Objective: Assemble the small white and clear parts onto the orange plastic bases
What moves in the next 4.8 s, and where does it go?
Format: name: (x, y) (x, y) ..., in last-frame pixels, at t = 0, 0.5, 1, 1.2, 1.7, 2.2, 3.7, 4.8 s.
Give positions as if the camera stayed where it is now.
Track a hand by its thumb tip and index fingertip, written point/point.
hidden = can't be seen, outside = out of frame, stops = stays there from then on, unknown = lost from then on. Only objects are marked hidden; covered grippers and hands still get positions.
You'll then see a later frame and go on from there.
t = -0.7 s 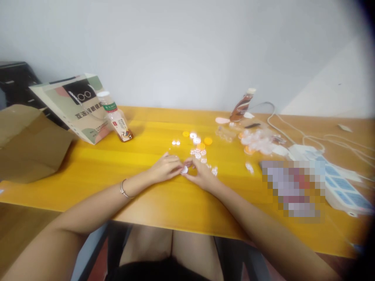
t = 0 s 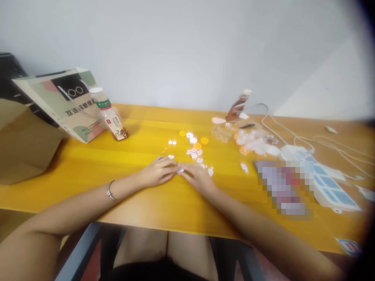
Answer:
white round plastic base: (180, 170) (180, 169) (180, 169) (180, 169) (182, 165) stops
small white wheel axle: hidden hidden hidden hidden hidden (168, 161) (180, 161) hidden
left hand: (173, 174)/(181, 170) (174, 173)/(183, 168) (174, 175)/(182, 170) (177, 173)/(181, 171) (179, 166)/(182, 165) (166, 162)/(167, 160) (174, 167)/(180, 167) (165, 161)/(166, 162)
right hand: (180, 173)/(176, 168) (181, 172)/(176, 168) (181, 172)/(176, 171) (181, 173)/(175, 171) (180, 168)/(181, 163) (182, 165)/(183, 157) stops

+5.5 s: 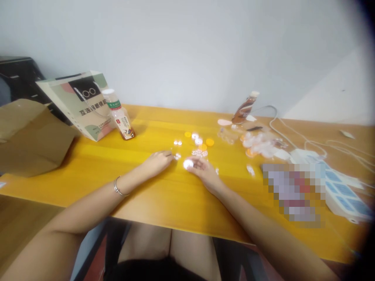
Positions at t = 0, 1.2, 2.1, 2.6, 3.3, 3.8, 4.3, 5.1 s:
orange plastic disc: (203, 148) (203, 148) (203, 148) (203, 148) (202, 146) (181, 150) (184, 154) (189, 164)
small white wheel axle: (177, 157) (183, 164) (184, 165) hidden hidden hidden hidden hidden
left hand: (171, 160)/(171, 161) (183, 163)/(187, 164) (184, 165)/(185, 163) (183, 161)/(184, 159) (199, 147)/(201, 150) (178, 150)/(178, 149) (179, 154)/(183, 149) (186, 168)/(192, 159)

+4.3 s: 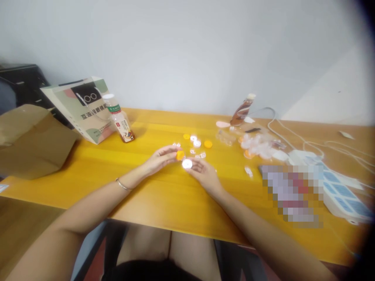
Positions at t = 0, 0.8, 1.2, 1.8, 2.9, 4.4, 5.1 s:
orange plastic disc: (180, 156) (186, 166) (186, 165) (185, 166) (170, 172) (170, 174) (179, 161)
left hand: (176, 156)/(181, 151) (184, 169)/(189, 161) (184, 169)/(187, 161) (183, 170)/(187, 161) (173, 176)/(180, 169) (176, 170)/(184, 164) (177, 163)/(181, 157)

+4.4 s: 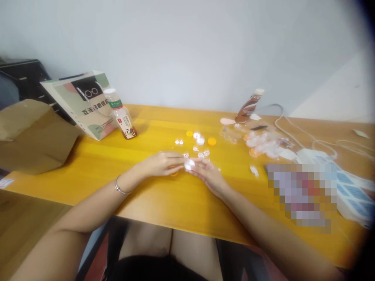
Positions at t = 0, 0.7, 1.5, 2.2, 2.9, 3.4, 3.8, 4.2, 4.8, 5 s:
white round plastic base: (190, 165) (193, 159) (190, 164) (190, 165) (189, 166) (188, 167) (182, 171) (183, 177) stops
orange plastic disc: (173, 172) (183, 158) (189, 161) (189, 163) (187, 164) (187, 166) (182, 170) (183, 175) stops
left hand: (179, 167)/(187, 162) (180, 160)/(185, 154) (191, 165)/(189, 162) (190, 166)/(189, 165) (190, 167)/(187, 167) (186, 171)/(188, 166) (180, 175)/(185, 171) (181, 181)/(191, 171) (187, 158)/(188, 157) (187, 155)/(189, 155)
right hand: (192, 166)/(192, 160) (193, 164)/(194, 155) (189, 169)/(191, 161) (190, 170)/(189, 162) (187, 172)/(187, 163) (187, 172)/(188, 164) (200, 163)/(205, 157) (216, 173)/(219, 167) (202, 166)/(209, 169) (203, 158)/(206, 163)

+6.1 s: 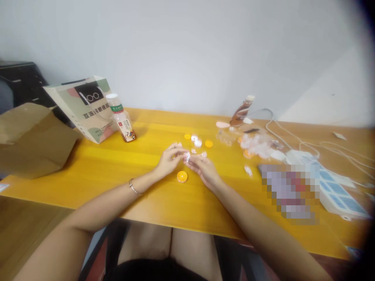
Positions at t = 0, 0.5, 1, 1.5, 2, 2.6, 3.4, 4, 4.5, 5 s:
white patterned block piece: (186, 157) (186, 156) (185, 156) (195, 154) (207, 150) (197, 153) (189, 161) (190, 158) (181, 156) (184, 168)
white patterned block piece: (188, 158) (188, 157) (187, 157) (196, 155) (207, 151) (197, 154) (189, 162) (190, 159) (181, 158) (184, 169)
small white connector piece: (193, 151) (193, 151) (193, 151) (193, 151) (193, 150) (184, 156) (187, 161) (188, 158) hidden hidden
left hand: (185, 155)/(189, 152) (186, 156)/(188, 153) (188, 158)/(188, 154) (188, 152)/(191, 149) (193, 153)/(196, 154) (187, 157)/(186, 152) (183, 161)/(192, 160) (188, 158)/(190, 151) (181, 157)/(182, 155) (186, 170)/(187, 169)
right hand: (190, 157)/(187, 156) (188, 160)/(186, 159) (187, 161)/(186, 159) (195, 158)/(197, 152) (206, 153)/(208, 150) (196, 158)/(198, 153) (189, 165)/(187, 161) (192, 160)/(191, 158) (181, 181)/(185, 166) (183, 176)/(187, 172)

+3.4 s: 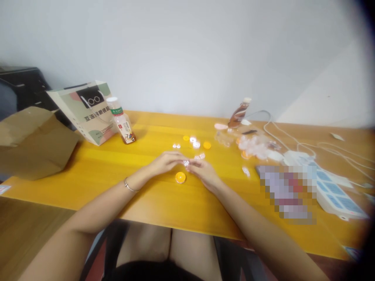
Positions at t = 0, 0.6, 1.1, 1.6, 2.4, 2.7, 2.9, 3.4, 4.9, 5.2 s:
white round plastic base: (180, 179) (180, 179) (180, 179) (183, 174) (184, 174) (184, 173) (184, 173) (188, 163) (201, 158) (201, 159)
orange plastic disc: (180, 177) (180, 177) (180, 177) (183, 173) (184, 172) (184, 172) (184, 171) (188, 161) (202, 155) (201, 156)
white patterned block piece: (187, 162) (187, 159) (179, 158) (182, 169) (182, 169) (182, 169) (183, 168) (186, 155) (200, 149) (199, 150)
white patterned block piece: (187, 163) (188, 160) (179, 159) (182, 170) (183, 170) (183, 170) (183, 169) (186, 156) (201, 150) (200, 150)
left hand: (181, 162)/(190, 161) (186, 159)/(188, 153) (180, 158)/(180, 157) (184, 171)/(185, 170) (183, 172)/(183, 172) (183, 172)/(183, 172) (184, 170)/(185, 168) (186, 165)/(188, 153) (221, 138)/(225, 135) (216, 133)/(217, 130)
right hand: (187, 166)/(185, 162) (190, 161)/(189, 159) (179, 182)/(184, 167) (181, 177)/(185, 173) (181, 177)/(186, 174) (181, 177)/(185, 173) (180, 176)/(183, 171) (191, 162)/(192, 157) (209, 154)/(198, 153) (208, 154)/(197, 153)

